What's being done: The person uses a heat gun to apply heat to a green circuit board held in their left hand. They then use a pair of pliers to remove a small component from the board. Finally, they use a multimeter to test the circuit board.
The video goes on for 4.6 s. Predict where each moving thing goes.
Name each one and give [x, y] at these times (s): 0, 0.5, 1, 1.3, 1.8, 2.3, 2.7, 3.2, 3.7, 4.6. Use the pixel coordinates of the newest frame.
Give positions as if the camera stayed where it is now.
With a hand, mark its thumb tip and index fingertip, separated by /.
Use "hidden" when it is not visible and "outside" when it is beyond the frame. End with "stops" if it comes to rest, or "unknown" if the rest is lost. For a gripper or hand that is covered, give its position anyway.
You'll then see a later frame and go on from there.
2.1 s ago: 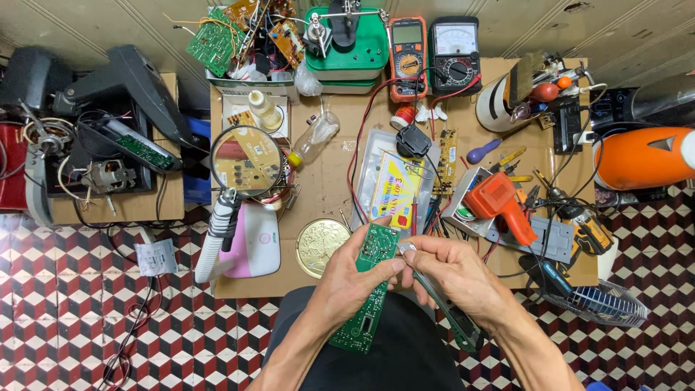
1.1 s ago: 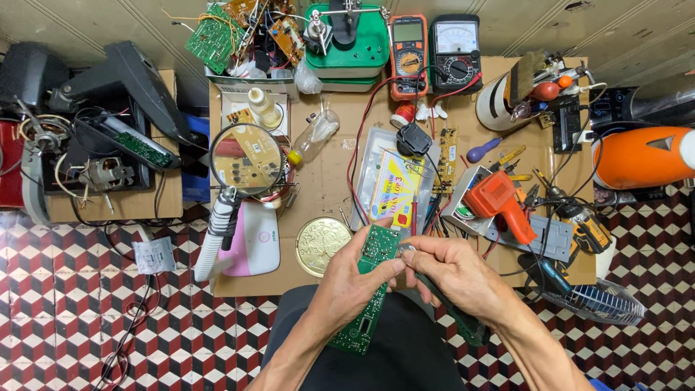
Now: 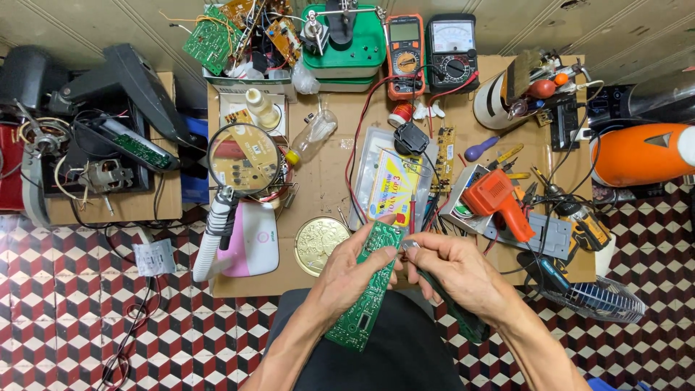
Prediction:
green-handled pliers: [445, 298] [446, 296] [449, 297] [449, 294] [442, 286] [445, 277] [443, 275] [441, 271] [440, 272] [449, 289]
left hand: [393, 250]/[395, 218] [393, 249]/[395, 218] [394, 252]/[395, 220] [403, 257]/[401, 221] [403, 255]/[402, 225] [400, 255]/[401, 220] [403, 256]/[403, 220] [403, 257]/[401, 221] [406, 262]/[401, 220] [401, 257]/[398, 221]
right hand: [411, 250]/[400, 265] [412, 251]/[403, 269] [413, 255]/[401, 268] [416, 257]/[405, 267] [420, 264]/[409, 277] [423, 274]/[418, 231] [415, 273]/[414, 233] [416, 271]/[413, 232] [413, 270]/[411, 239] [424, 259]/[405, 241]

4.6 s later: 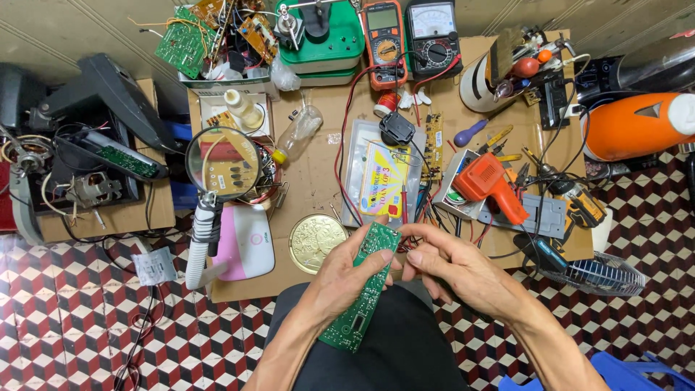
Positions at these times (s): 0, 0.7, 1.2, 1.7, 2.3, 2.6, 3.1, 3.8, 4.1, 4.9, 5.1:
green-handled pliers: [440, 281] [439, 281] [436, 267] [437, 266] [424, 268] [426, 268] [450, 291] [455, 291] [456, 290] [451, 289] [450, 288]
left hand: [388, 253]/[385, 215] [393, 249]/[390, 216] [394, 251]/[393, 217] [394, 254]/[392, 217] [389, 256]/[388, 220] [389, 255]/[388, 220] [391, 252]/[387, 215] [392, 254]/[392, 218] [399, 257]/[398, 224] [390, 259]/[393, 220] [390, 258]/[392, 218]
right hand: [412, 253]/[393, 235] [414, 255]/[396, 233] [409, 263]/[398, 233] [408, 264]/[396, 240] [402, 268]/[402, 230] [404, 267]/[402, 232] [413, 252]/[394, 236] stops

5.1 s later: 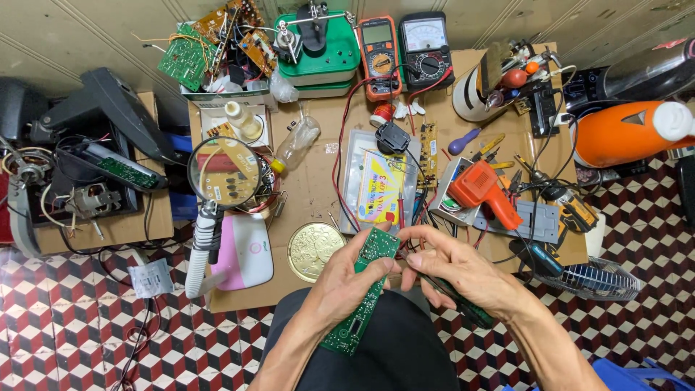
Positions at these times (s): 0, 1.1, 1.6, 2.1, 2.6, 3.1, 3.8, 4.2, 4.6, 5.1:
long green circuit board: [359, 291] [357, 286] [355, 275] [340, 283] [359, 255] [370, 206] [376, 198] [373, 211] stops
green-handled pliers: [448, 292] [456, 278] [435, 287] [499, 181] [508, 172] stops
left hand: [389, 262]/[390, 224] [387, 254]/[387, 216] [384, 231]/[386, 212] [344, 237]/[340, 221] [345, 228]/[342, 219] [365, 176]/[360, 176] [364, 174]/[357, 165] [447, 164]/[441, 156] [472, 101]/[485, 96] [401, 95]/[408, 118]
right hand: [413, 254]/[396, 243] [428, 236]/[411, 228] [431, 256]/[429, 252] [493, 186]/[496, 167] [438, 135]/[437, 139] [399, 125]/[395, 120] [410, 109]/[410, 123] [436, 94]/[427, 101] [465, 229]/[447, 222] [544, 134]/[521, 151]

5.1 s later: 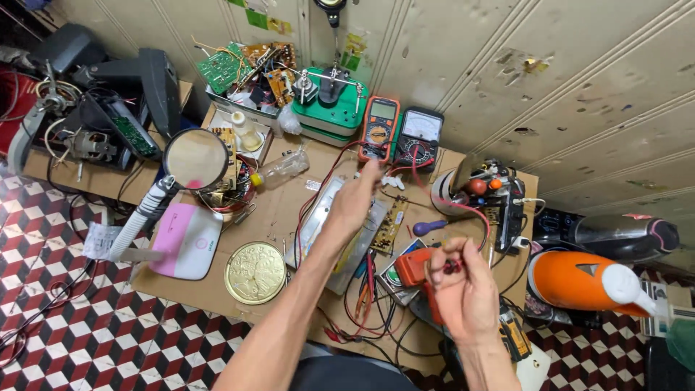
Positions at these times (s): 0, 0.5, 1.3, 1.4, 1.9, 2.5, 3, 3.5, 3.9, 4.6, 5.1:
red multimeter probe: [450, 268] [582, 241] [469, 308] [457, 308] [419, 302] [409, 357] [440, 274] [368, 238] [367, 242] [379, 250] [380, 238]
black multimeter probe: [457, 264] [570, 235] [370, 296] [361, 304] [341, 294] [356, 268] [309, 267] [294, 256] [292, 257] [302, 246] [299, 250]
left hand: [372, 165]/[379, 187] [391, 283]/[388, 278] [469, 334]/[465, 308] [455, 335]/[452, 305] [313, 301]/[325, 280] [345, 300]/[341, 294] [322, 258]/[319, 250] [312, 248]/[309, 241] [306, 248]/[311, 250] [316, 242]/[315, 239] [315, 242]/[318, 243]
right hand: [471, 243]/[447, 249] [636, 219]/[608, 225] [394, 326]/[398, 304] [389, 322]/[391, 304] [368, 321]/[362, 299] [416, 371]/[414, 361] [436, 278]/[433, 268] [362, 230]/[354, 226] [352, 237]/[351, 231] [354, 242]/[354, 238] [357, 234]/[358, 229]

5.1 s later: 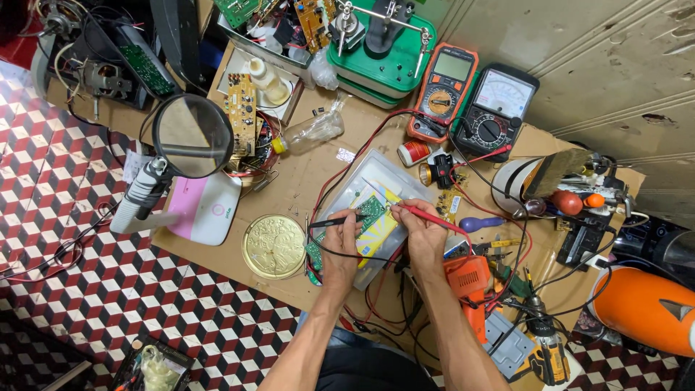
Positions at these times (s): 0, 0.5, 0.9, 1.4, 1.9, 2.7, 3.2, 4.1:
right hand: [403, 210]/[405, 202] [394, 211]/[396, 204] stops

